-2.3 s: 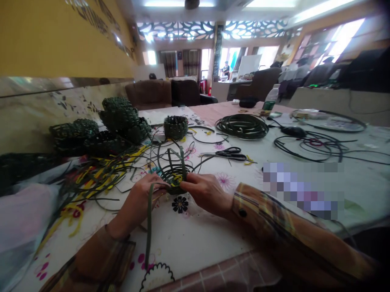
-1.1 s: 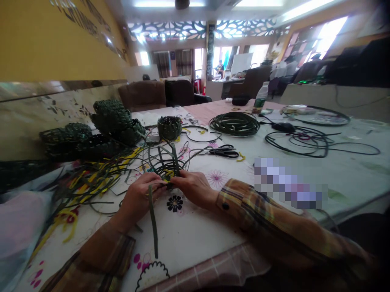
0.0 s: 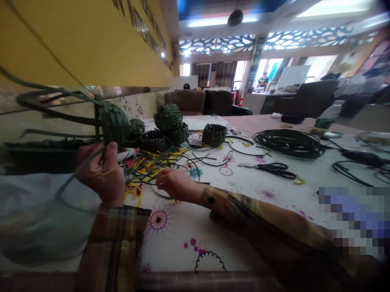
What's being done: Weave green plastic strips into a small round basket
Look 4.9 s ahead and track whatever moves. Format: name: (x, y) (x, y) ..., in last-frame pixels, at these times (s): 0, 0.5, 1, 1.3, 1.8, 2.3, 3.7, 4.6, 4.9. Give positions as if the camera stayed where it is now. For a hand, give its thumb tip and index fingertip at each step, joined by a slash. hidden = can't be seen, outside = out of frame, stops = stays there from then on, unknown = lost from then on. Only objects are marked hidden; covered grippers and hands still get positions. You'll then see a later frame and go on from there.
unfinished green woven basket: (112, 122) (99, 129) (169, 140) (212, 153) (219, 165) (223, 168) (228, 170) stops
short yellow twist tie: hidden (140, 167) (212, 166) (232, 165) (233, 165) (225, 172) (223, 180) stops
left hand: (115, 143)/(118, 155) (104, 147)/(109, 157) (163, 155)/(163, 159) (205, 160)/(201, 170) (215, 169)/(212, 175) (218, 173)/(216, 179) (223, 178)/(222, 183) stops
right hand: (160, 186)/(159, 188) (146, 170)/(146, 172) (213, 164)/(213, 158) (240, 170)/(234, 167) (238, 167)/(239, 172) (229, 175)/(232, 179) (229, 181)/(228, 190) (229, 179)/(234, 183) (228, 181)/(232, 187)

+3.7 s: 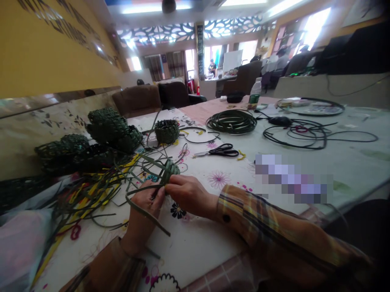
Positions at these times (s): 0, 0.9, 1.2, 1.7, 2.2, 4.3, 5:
left hand: (164, 187)/(167, 191) (165, 187)/(169, 188) (166, 189)/(169, 187) (165, 190)/(168, 188) (164, 188)/(165, 186) (169, 196)/(174, 193) (166, 195)/(174, 192)
right hand: (171, 187)/(172, 197) (174, 184)/(177, 187) (173, 186)/(176, 193) (173, 184)/(174, 190) (172, 188)/(178, 194) (166, 184)/(169, 185) (169, 182)/(171, 183)

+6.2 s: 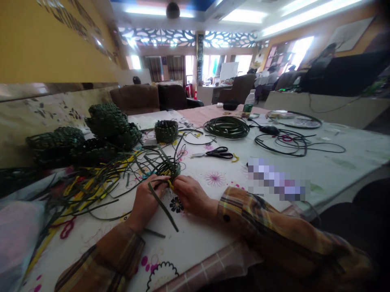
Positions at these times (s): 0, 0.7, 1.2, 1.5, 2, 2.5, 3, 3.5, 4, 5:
unfinished green woven basket: (168, 170) (168, 172) (169, 173) (172, 175) (167, 184) (163, 184) (165, 182) (163, 187) (157, 185) (171, 185)
short yellow twist tie: (169, 184) (172, 183) (173, 182) (172, 182) (166, 182) (163, 177) (161, 172) (163, 180) (154, 178) (175, 177)
left hand: (166, 182)/(170, 178) (167, 183)/(170, 182) (169, 183)/(174, 184) (168, 184)/(170, 188) (165, 182)/(164, 187) (161, 178)/(161, 175) (159, 176)/(160, 177) (162, 178)/(161, 179) (160, 179)/(157, 178) (162, 182)/(161, 185)
right hand: (175, 190)/(177, 196) (174, 185)/(179, 190) (174, 182)/(180, 191) (174, 187)/(181, 195) (167, 174)/(169, 182) (157, 165)/(163, 175) (163, 166)/(167, 174) (165, 181)/(167, 191) (154, 189)/(156, 192) (175, 171)/(172, 177)

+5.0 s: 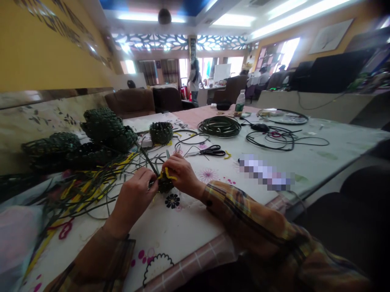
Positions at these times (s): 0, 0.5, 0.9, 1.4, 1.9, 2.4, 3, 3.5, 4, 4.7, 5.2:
unfinished green woven basket: (165, 182) (153, 182) (160, 180) (157, 187) (163, 190) (166, 191) (167, 193) (166, 194) (168, 191) stops
short yellow twist tie: (169, 174) (148, 180) (146, 194) (143, 209) (150, 209) (161, 198) (164, 200) (163, 203) (163, 202) (162, 204) (160, 206)
left hand: (156, 179)/(156, 182) (149, 175)/(147, 178) (150, 175)/(151, 173) (148, 186)/(148, 190) (155, 189)/(155, 194) (150, 195)/(151, 188) (155, 197)/(157, 199) (156, 198)/(160, 198) (155, 197)/(160, 196) (154, 199)/(160, 199) (147, 189)/(148, 180)
right hand: (168, 169)/(165, 174) (155, 186)/(152, 190) (184, 156)/(182, 161) (162, 191)/(160, 172) (163, 189)/(164, 181) (174, 183)/(179, 183) (172, 188)/(184, 187) (172, 191)/(177, 193) (172, 193)/(172, 190) (181, 178)/(173, 174) (181, 178)/(174, 170)

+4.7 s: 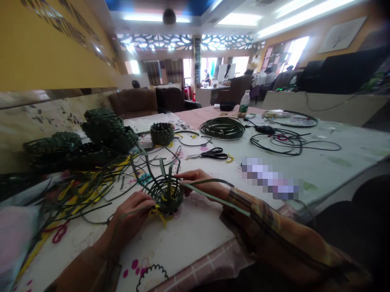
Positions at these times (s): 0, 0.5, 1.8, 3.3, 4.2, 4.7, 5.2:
unfinished green woven basket: (167, 195) (165, 194) (168, 195) (163, 200) (164, 215) stops
short yellow twist tie: (158, 211) (156, 212) (156, 210) (151, 220) (151, 235) (151, 230) (151, 230)
left hand: (150, 205)/(156, 205) (143, 194)/(145, 184) (153, 188)/(154, 186) (147, 192)/(149, 189) (160, 202)/(160, 202) (158, 199)/(161, 195) (150, 197)/(157, 191)
right hand: (178, 184)/(172, 178) (179, 183)/(172, 174) (179, 183)/(171, 181) (174, 189)/(173, 180) (172, 194)/(167, 189) (173, 195)/(167, 193) (172, 195)/(167, 193)

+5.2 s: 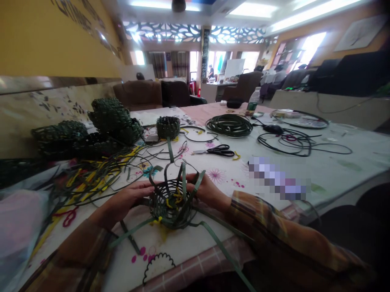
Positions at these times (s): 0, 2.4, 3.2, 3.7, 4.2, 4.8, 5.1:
unfinished green woven basket: (172, 204) (206, 148) (201, 155) (198, 158) (194, 160) (206, 151) (207, 154)
short yellow twist tie: (160, 221) hidden (182, 157) (179, 157) (177, 155) hidden hidden
left hand: (159, 188)/(165, 184) (181, 158)/(179, 161) (185, 162)/(185, 162) (182, 163)/(183, 158) (181, 162)/(187, 161) (192, 167)/(187, 166) (185, 167)/(185, 165)

